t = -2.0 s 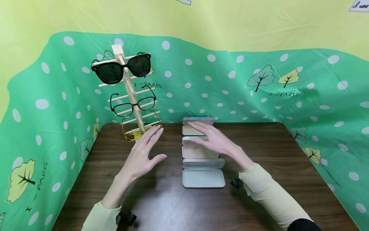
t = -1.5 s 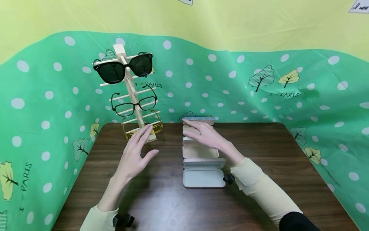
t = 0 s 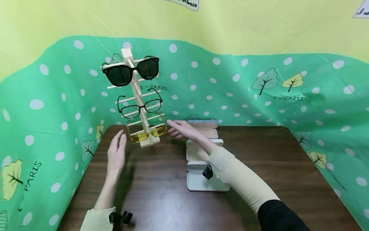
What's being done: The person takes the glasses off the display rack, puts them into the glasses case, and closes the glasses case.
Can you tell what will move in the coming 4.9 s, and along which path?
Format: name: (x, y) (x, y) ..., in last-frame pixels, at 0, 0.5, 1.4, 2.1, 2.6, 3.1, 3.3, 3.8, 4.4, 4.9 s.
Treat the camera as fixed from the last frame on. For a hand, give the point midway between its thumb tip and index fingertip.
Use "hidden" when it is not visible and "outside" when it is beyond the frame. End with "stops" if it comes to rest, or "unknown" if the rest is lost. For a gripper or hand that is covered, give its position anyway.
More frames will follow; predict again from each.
yellow-tinted glasses: (149, 134) (149, 135) (154, 138) (170, 146) (188, 148) (204, 153) (208, 154) (210, 156) (214, 157) (214, 157)
left hand: (128, 133) (132, 135) (139, 139) (153, 147) (171, 144) (187, 145) (190, 145) (193, 147) (195, 148) (197, 149)
right hand: (173, 122) (169, 124) (172, 126) (187, 131) (207, 134) (225, 140) (228, 143) (231, 148) stops

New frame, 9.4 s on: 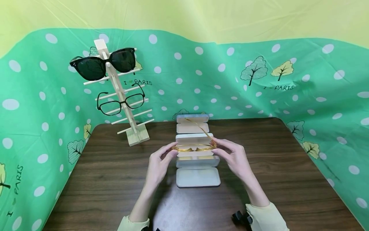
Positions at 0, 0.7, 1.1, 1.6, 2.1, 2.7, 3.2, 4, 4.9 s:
yellow-tinted glasses: (194, 150) (195, 149) (196, 150) (198, 157) (199, 165) (199, 171) (198, 174) stops
left hand: (183, 148) (182, 147) (182, 150) (183, 157) (186, 166) (185, 173) (185, 174) stops
right hand: (218, 145) (218, 145) (218, 147) (220, 153) (221, 162) (220, 168) (219, 170) stops

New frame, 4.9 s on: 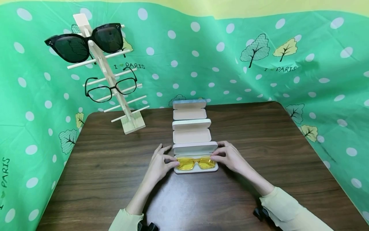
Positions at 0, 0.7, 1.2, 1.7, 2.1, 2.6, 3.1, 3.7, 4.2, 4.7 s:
left hand: (183, 164) (181, 161) (176, 153) (174, 143) (177, 144) (180, 146) (183, 149) (182, 152) (183, 155) (184, 155)
right hand: (217, 159) (219, 156) (223, 153) (225, 142) (223, 140) (220, 145) (217, 147) (216, 147) (217, 151) (217, 156)

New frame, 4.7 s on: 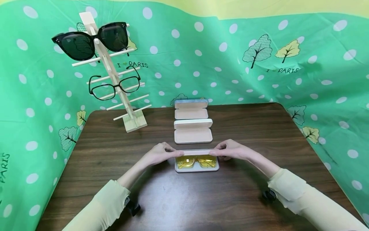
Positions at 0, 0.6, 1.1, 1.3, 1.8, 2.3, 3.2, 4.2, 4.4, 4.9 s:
pink glasses case with gray lining: (197, 160) (196, 159) (196, 159) (196, 159) (196, 159) (196, 160) (196, 164) (195, 167) stops
left hand: (185, 153) (184, 155) (184, 157) (183, 157) (184, 160) (184, 165) (184, 167) (167, 148) (156, 141) (137, 128)
right hand: (218, 155) (218, 156) (219, 157) (218, 158) (218, 162) (218, 163) (218, 166) (211, 135) (205, 123) (191, 107)

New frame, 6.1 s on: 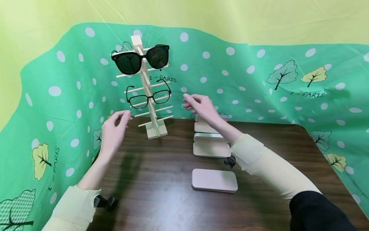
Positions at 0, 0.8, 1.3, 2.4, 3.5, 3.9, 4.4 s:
black-framed clear eyeglasses: (150, 98) (149, 98) (149, 98) (159, 111) (195, 135) (205, 145) (211, 153)
left hand: (135, 112) (134, 103) (136, 102) (142, 114) (180, 133) (192, 141) (196, 149)
right hand: (189, 97) (173, 92) (173, 91) (184, 101) (220, 128) (232, 140) (236, 150)

